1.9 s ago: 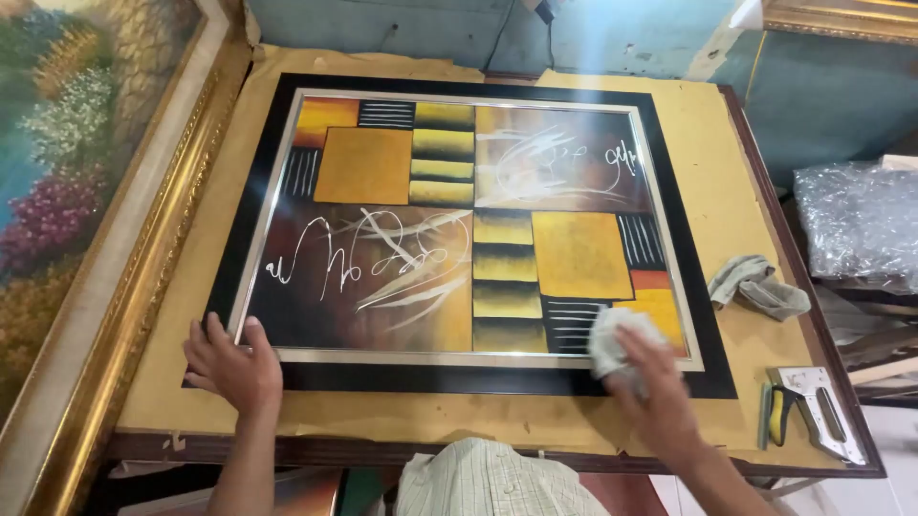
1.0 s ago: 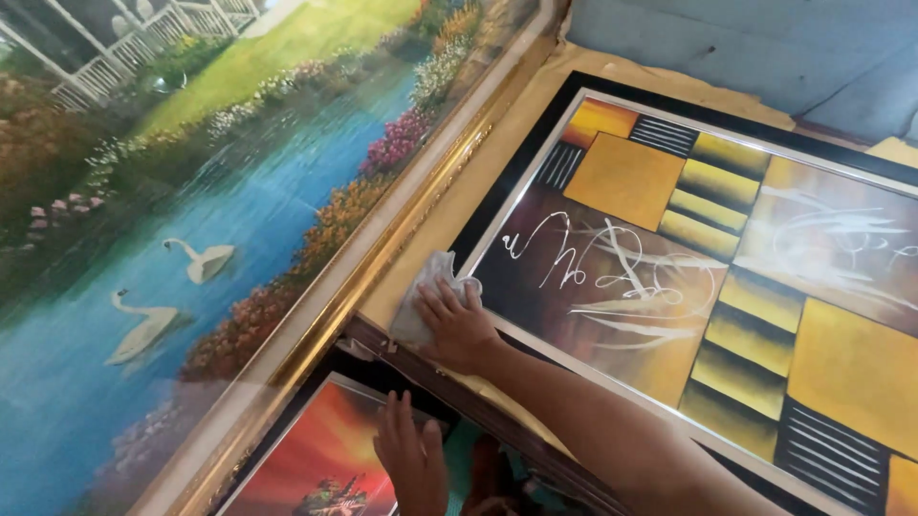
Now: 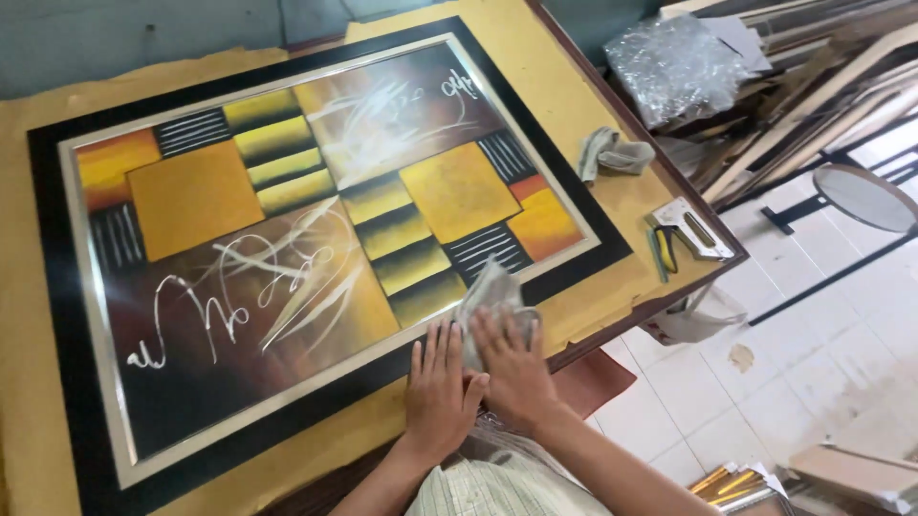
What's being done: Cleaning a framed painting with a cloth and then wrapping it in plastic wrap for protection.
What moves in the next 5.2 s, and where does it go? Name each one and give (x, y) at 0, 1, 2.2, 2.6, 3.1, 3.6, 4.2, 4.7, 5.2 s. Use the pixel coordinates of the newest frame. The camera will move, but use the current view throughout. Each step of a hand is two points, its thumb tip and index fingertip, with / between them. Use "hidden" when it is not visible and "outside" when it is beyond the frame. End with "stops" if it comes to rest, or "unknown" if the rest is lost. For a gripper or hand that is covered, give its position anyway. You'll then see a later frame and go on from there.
light grey wiping cloth: (495, 305) (603, 271) outside outside (152, 512) outside (25, 400) (1, 208) (148, 95)
left hand: (486, 373)/(458, 326) (548, 343)/(517, 299) outside outside outside outside (53, 499)/outside (64, 295)/(17, 286) (93, 240)/(37, 229)
right hand: (462, 366)/(470, 316) (574, 299)/(593, 265) outside outside outside outside (48, 445)/(5, 404) outside/(0, 197) (135, 118)/(150, 87)

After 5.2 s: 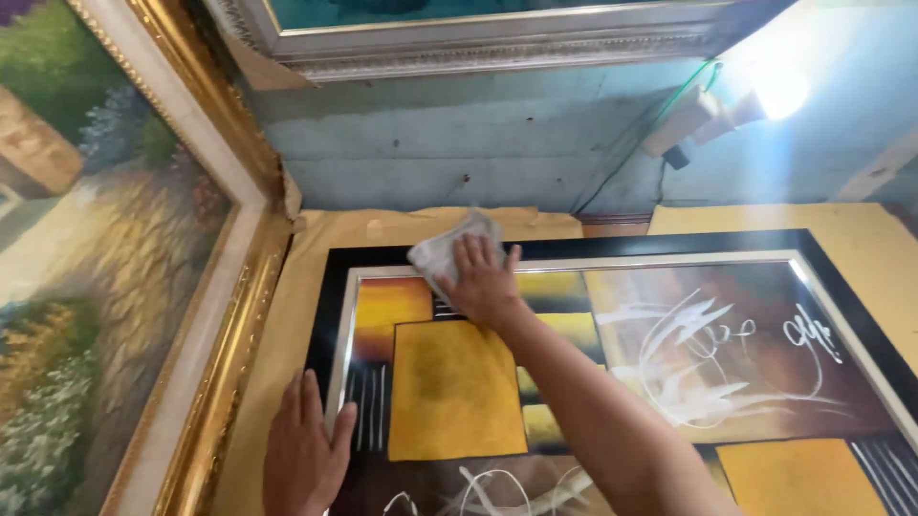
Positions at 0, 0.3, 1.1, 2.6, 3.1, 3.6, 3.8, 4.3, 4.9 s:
light grey wiping cloth: (455, 251) (696, 247) (362, 268) (291, 283) (331, 273) (356, 272) (317, 283) (665, 256) outside
left hand: (351, 408)/(307, 372) (355, 404)/(311, 371) (354, 407)/(310, 376) (348, 409)/(298, 377) (351, 411)/(300, 379) (357, 408)/(302, 374) (355, 408)/(304, 374) (347, 412)/(305, 378) (610, 504)/(569, 442)
right hand: (436, 275)/(457, 239) (659, 246)/(691, 229) (351, 283)/(366, 250) (317, 290)/(319, 259) (347, 278)/(362, 249) (357, 289)/(380, 253) (320, 294)/(340, 258) (629, 258)/(648, 238) (881, 326)/(894, 298)

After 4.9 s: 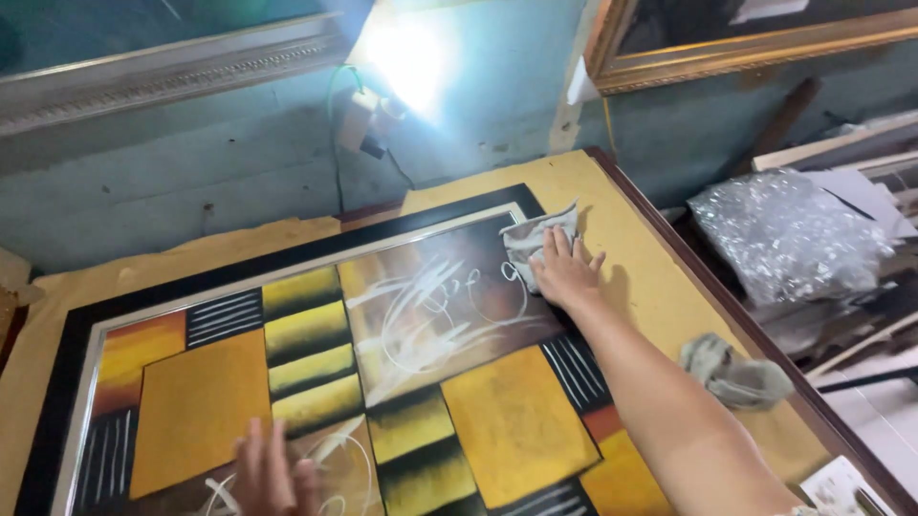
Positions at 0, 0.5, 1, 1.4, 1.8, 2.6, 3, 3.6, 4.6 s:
light grey wiping cloth: (539, 244) (706, 514) outside outside outside outside outside stops
clear plastic wrap sheet: (789, 236) (789, 236) (789, 236) (789, 236) (789, 236) (789, 236) (789, 236) (789, 236) (807, 220)
left hand: (299, 466)/(277, 425) outside outside outside outside outside outside outside unknown
right hand: (534, 255)/(550, 231) outside outside outside outside outside outside outside (845, 252)/(831, 263)

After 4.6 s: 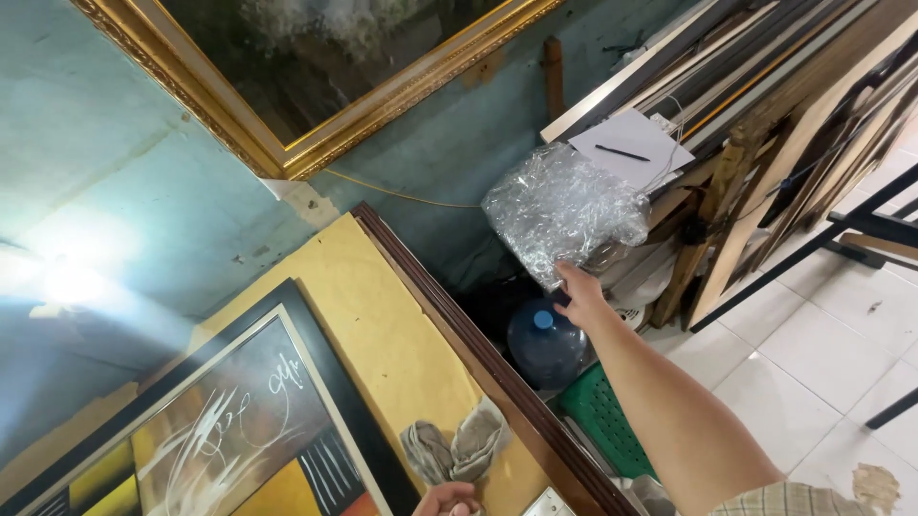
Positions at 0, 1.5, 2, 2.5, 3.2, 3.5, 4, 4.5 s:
clear plastic wrap sheet: (562, 212) outside outside outside outside outside outside outside
right hand: (557, 261)/(563, 268) outside outside outside outside outside outside outside

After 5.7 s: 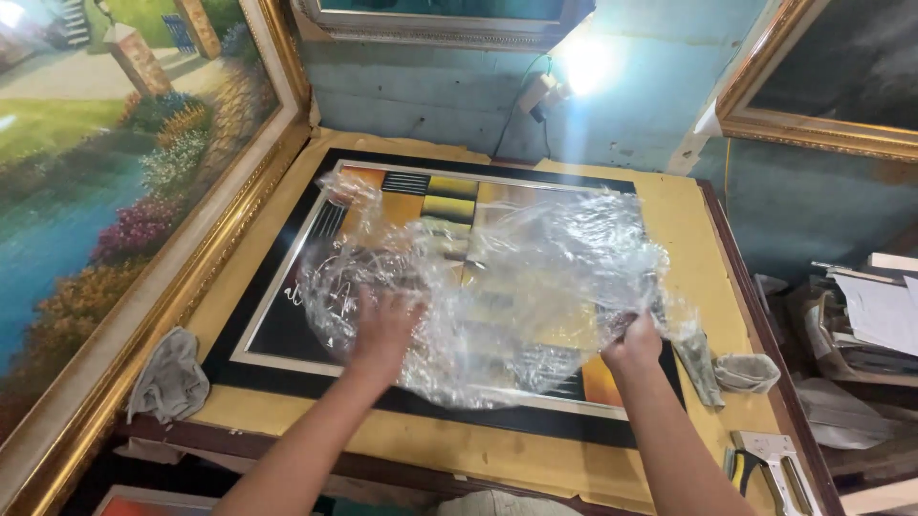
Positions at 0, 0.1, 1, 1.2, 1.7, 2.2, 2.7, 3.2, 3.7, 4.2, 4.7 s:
clear plastic wrap sheet: (495, 294) (486, 286) (471, 324) (470, 333) (463, 324) (468, 330) (423, 336) (414, 327) (411, 340) (417, 343) (510, 262)
left hand: (402, 345)/(423, 304) (359, 329)/(357, 287) (332, 294)/(324, 298) (355, 294)/(322, 275) (349, 273)/(342, 284) (453, 273)/(444, 273) (564, 297)/(538, 300) (525, 337)/(527, 344) (526, 275)/(501, 302) (504, 276)/(503, 293) (272, 149)/(291, 159)
right hand: (627, 306)/(632, 311) (624, 318)/(662, 337) (637, 340)/(679, 344) (631, 339)/(685, 312) (578, 279)/(582, 284) (612, 303)/(585, 322) (541, 292)/(526, 305) (556, 263)/(528, 275) (515, 288)/(508, 298) (544, 284)/(535, 294) (713, 236)/(713, 249)

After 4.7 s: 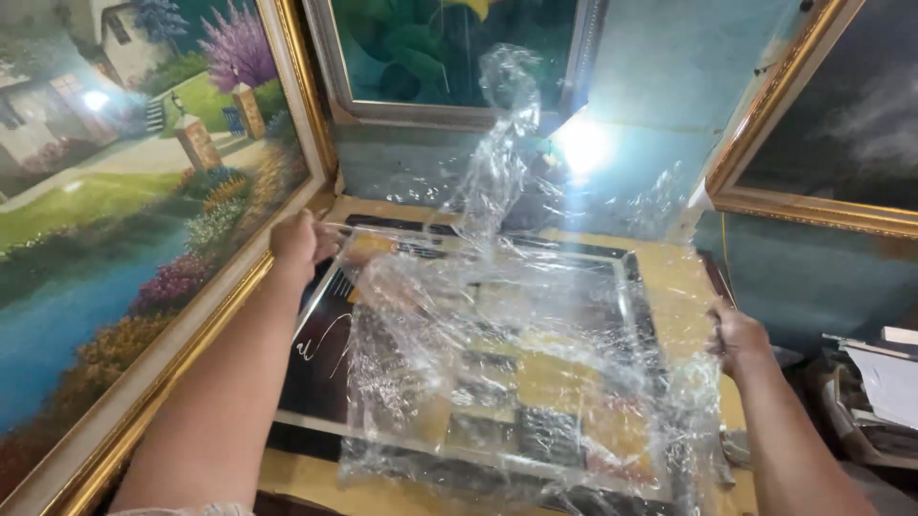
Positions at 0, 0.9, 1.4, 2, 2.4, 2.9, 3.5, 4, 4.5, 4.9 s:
clear plastic wrap sheet: (516, 322) (527, 318) (551, 357) (553, 378) (498, 339) (463, 325) (523, 161) (473, 348) (455, 354) (400, 361)
left hand: (308, 216)/(323, 225) (333, 288)/(340, 264) (318, 319)/(257, 306) (557, 400)/(542, 356) (344, 261)/(355, 268) (244, 233)/(255, 231) (343, 122)/(303, 116) (483, 310)/(464, 284) (444, 292)/(442, 279) (312, 267)/(315, 270)
right hand: (712, 304)/(713, 316) (726, 307)/(741, 313) (785, 343)/(827, 351) (590, 321)/(585, 311) (623, 363)/(626, 360) (633, 312)/(635, 302) (749, 243)/(782, 187) (548, 322)/(564, 310) (442, 347)/(434, 340) (478, 320)/(489, 329)

